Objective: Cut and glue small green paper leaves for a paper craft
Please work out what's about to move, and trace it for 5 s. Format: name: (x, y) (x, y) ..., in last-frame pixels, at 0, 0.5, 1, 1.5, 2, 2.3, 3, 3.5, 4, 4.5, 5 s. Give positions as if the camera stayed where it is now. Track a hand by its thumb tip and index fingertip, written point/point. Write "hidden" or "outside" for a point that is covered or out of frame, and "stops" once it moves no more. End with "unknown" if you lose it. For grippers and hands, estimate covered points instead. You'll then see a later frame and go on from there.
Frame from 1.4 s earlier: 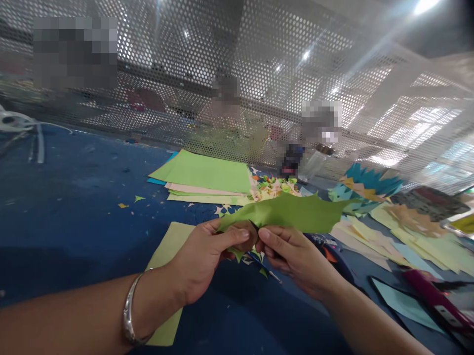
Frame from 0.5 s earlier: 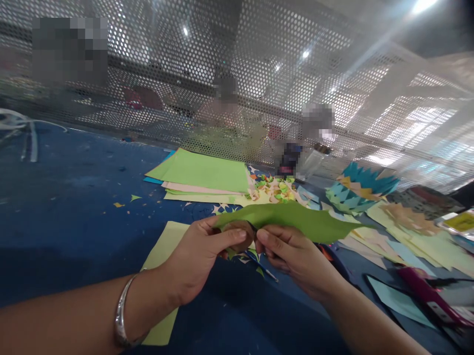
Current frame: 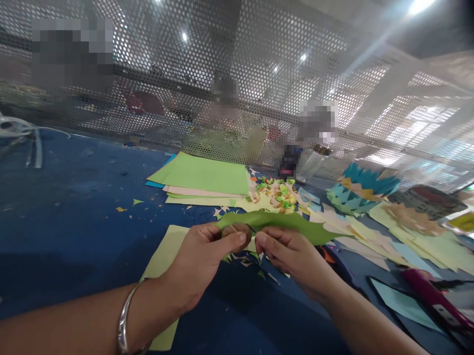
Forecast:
green paper sheet with cut-out edges: (281, 223) (273, 224) (270, 220) (272, 220) (272, 222) (272, 221) (276, 223) (278, 224) (275, 215) (278, 213) (278, 212)
large brown cardboard disc: (238, 236) (238, 235) (240, 238) (243, 240) (244, 242) (245, 242) (246, 248) (247, 251) (238, 236) (242, 240) (237, 231)
small dark scissors: (259, 236) (262, 235) (265, 235) (268, 236) (269, 239) (269, 239) (269, 244) (269, 245) (266, 240) (270, 236) (258, 233)
left hand: (250, 232)/(243, 248) (252, 234)/(243, 250) (255, 238)/(251, 243) (256, 240)/(257, 248) (258, 246)/(258, 250) (257, 248)/(256, 252) (260, 255)/(249, 265) (262, 260)/(255, 270) (254, 243)/(247, 243) (256, 240)/(251, 237) (254, 231)/(248, 230)
right hand: (256, 233)/(261, 254) (257, 236)/(262, 253) (259, 238)/(267, 255) (262, 241)/(271, 257) (263, 244)/(270, 257) (262, 244)/(269, 257) (261, 248)/(267, 260) (261, 249)/(265, 261) (259, 248)/(269, 258) (252, 245)/(262, 250) (260, 234)/(265, 253)

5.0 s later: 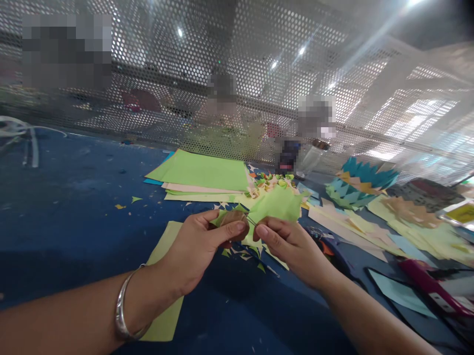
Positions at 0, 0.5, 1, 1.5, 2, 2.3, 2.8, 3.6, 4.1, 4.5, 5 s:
green paper sheet with cut-out edges: (276, 205) (277, 207) (276, 208) (276, 207) (276, 207) (274, 207) (273, 206) (237, 220) stops
large brown cardboard disc: (235, 225) (241, 234) (241, 234) (242, 234) (241, 234) (241, 233) (241, 233) (243, 238) (248, 238) (245, 233) (246, 238)
small dark scissors: (256, 226) (258, 230) (259, 228) (258, 227) (259, 227) (260, 228) (262, 228) (266, 218) (274, 228) (265, 226) (264, 232)
green paper circle cut-out: hidden hidden hidden hidden hidden hidden hidden (236, 223) (253, 219) stops
left hand: (251, 224)/(245, 223) (256, 234)/(252, 238) (257, 234)/(247, 242) (256, 234)/(242, 246) (256, 234)/(242, 243) (256, 236)/(246, 245) (258, 238)/(257, 244) (258, 244)/(254, 242) (261, 236)/(256, 240) (256, 233)/(257, 231) (260, 241)/(261, 239)
right hand: (257, 227)/(263, 246) (257, 229)/(269, 248) (259, 227)/(271, 250) (257, 227)/(268, 251) (257, 228)/(267, 250) (259, 229)/(266, 251) (260, 231)/(268, 251) (266, 221)/(270, 240) (259, 236)/(268, 246) (267, 231)/(269, 249) (263, 237)/(270, 254)

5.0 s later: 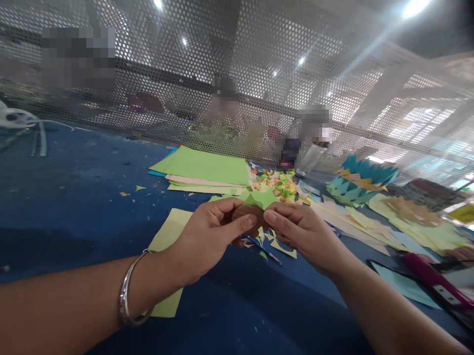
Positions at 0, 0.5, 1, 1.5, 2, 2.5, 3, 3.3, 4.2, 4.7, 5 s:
left hand: (262, 216)/(262, 218) (261, 218)/(265, 219) (261, 219)/(261, 223) (261, 221)/(262, 225) (262, 223)/(259, 231) (261, 223)/(259, 228) (262, 227)/(261, 234) (262, 229)/(259, 237) (254, 215)/(239, 210) (250, 208)/(232, 202) (252, 212)/(234, 205)
right hand: (265, 214)/(271, 234) (264, 218)/(274, 237) (265, 217)/(276, 235) (266, 215)/(280, 234) (266, 217)/(280, 236) (264, 220)/(278, 235) (264, 221)/(276, 236) (263, 223)/(277, 238) (261, 213)/(269, 228) (260, 214)/(266, 228) (259, 216)/(266, 230)

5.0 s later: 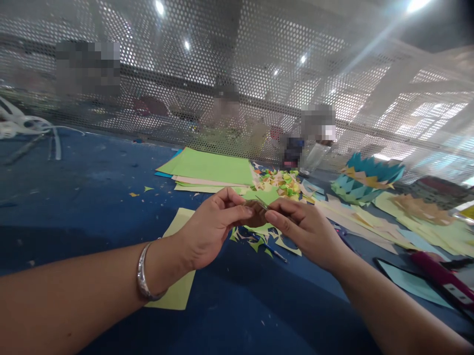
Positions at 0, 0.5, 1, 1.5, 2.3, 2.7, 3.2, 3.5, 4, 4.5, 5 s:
large brown cardboard disc: (254, 213) (258, 218) (260, 219) (248, 245) (210, 269) stops
small brown cardboard disc: hidden hidden hidden hidden (217, 233) (217, 233) (219, 227) (244, 214) (235, 224) (236, 222) (239, 221)
small dark scissors: (267, 209) (266, 209) (267, 208) (278, 205) (280, 211) (284, 209) (280, 213) (278, 220) (269, 221) (261, 234) (260, 249)
green paper circle cut-out: (261, 199) (262, 201) (262, 201) (255, 221) (245, 251) stops
left hand: (256, 209)/(239, 203) (261, 215)/(243, 209) (262, 216)/(241, 211) (262, 267)/(258, 251) (216, 205)/(216, 198) (220, 207)/(215, 202) (231, 236)/(230, 223) (250, 224)/(243, 198) (243, 232)/(244, 227) (246, 227)/(238, 224) (247, 224)/(240, 223)
right hand: (264, 213)/(271, 228) (266, 214)/(271, 228) (269, 210)/(274, 229) (274, 203)/(281, 217) (268, 212)/(285, 222) (271, 208)/(287, 217) (264, 212)/(278, 221) (254, 222)/(266, 227) (256, 225)/(261, 231) (254, 240)/(263, 240) (310, 202)/(318, 201)

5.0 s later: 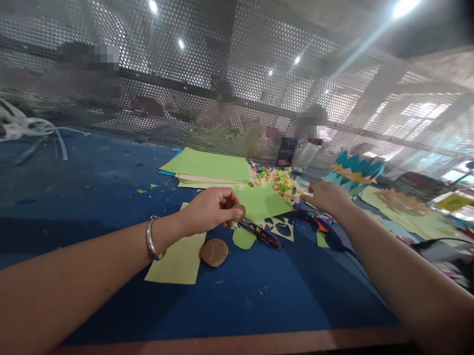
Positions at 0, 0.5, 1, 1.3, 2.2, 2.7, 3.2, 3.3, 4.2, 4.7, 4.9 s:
small brown cardboard disc: (239, 211) (238, 208) (231, 194) (234, 198) (240, 202) (241, 202) (241, 202) (241, 202) (244, 202) (249, 200) (247, 199)
left hand: (246, 212)/(240, 212) (245, 208)/(237, 209) (237, 185)/(230, 190) (241, 195)/(234, 196) (246, 191)/(232, 182) (240, 189)/(230, 182) (240, 191)/(231, 184) (239, 191)/(231, 184) (249, 197)/(233, 181) stops
right hand: (302, 195)/(309, 195) (312, 188)/(315, 190) (258, 206)/(246, 199) (261, 204)/(247, 197) (247, 212)/(243, 193) (247, 213)/(244, 194) (248, 213)/(245, 195) (248, 213)/(244, 195) (251, 199)/(253, 200) (256, 197)/(258, 201) (255, 198)/(257, 201)

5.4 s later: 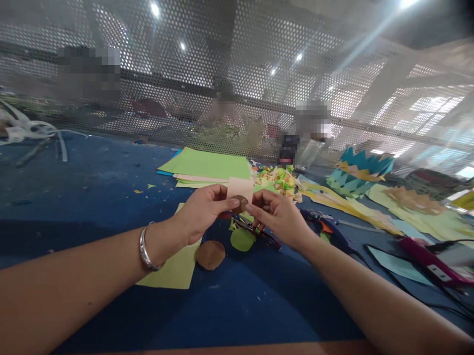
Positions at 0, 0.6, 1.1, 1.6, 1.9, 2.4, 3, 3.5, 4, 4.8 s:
small brown cardboard disc: (238, 203) (242, 206) (237, 201) (234, 197) (235, 198) (235, 200) (239, 200) (246, 201) (244, 200) (225, 182)
small dark scissors: (257, 231) (257, 231) (257, 231) (253, 226) (254, 224) (265, 219) (260, 219) (259, 220) (255, 211) (257, 200)
small pale pink paper piece: (240, 189) (242, 192) (238, 189) (234, 184) (234, 184) (234, 186) (238, 186) (244, 188) (242, 187) (221, 170)
left hand: (245, 200)/(243, 197) (251, 206)/(252, 201) (244, 200)/(244, 197) (240, 196)/(238, 196) (241, 196)/(238, 196) (242, 196)/(241, 196) (245, 197)/(246, 195) (252, 199)/(252, 197) (249, 196)/(249, 192) (232, 179)/(231, 179)
right hand: (246, 207)/(251, 209) (246, 206)/(254, 209) (253, 217)/(253, 219) (257, 228)/(257, 231) (258, 230)/(258, 233) (262, 221)/(262, 225) (259, 213)/(261, 218) (252, 209)/(255, 214) (252, 196)/(248, 210) (255, 193)/(252, 209)

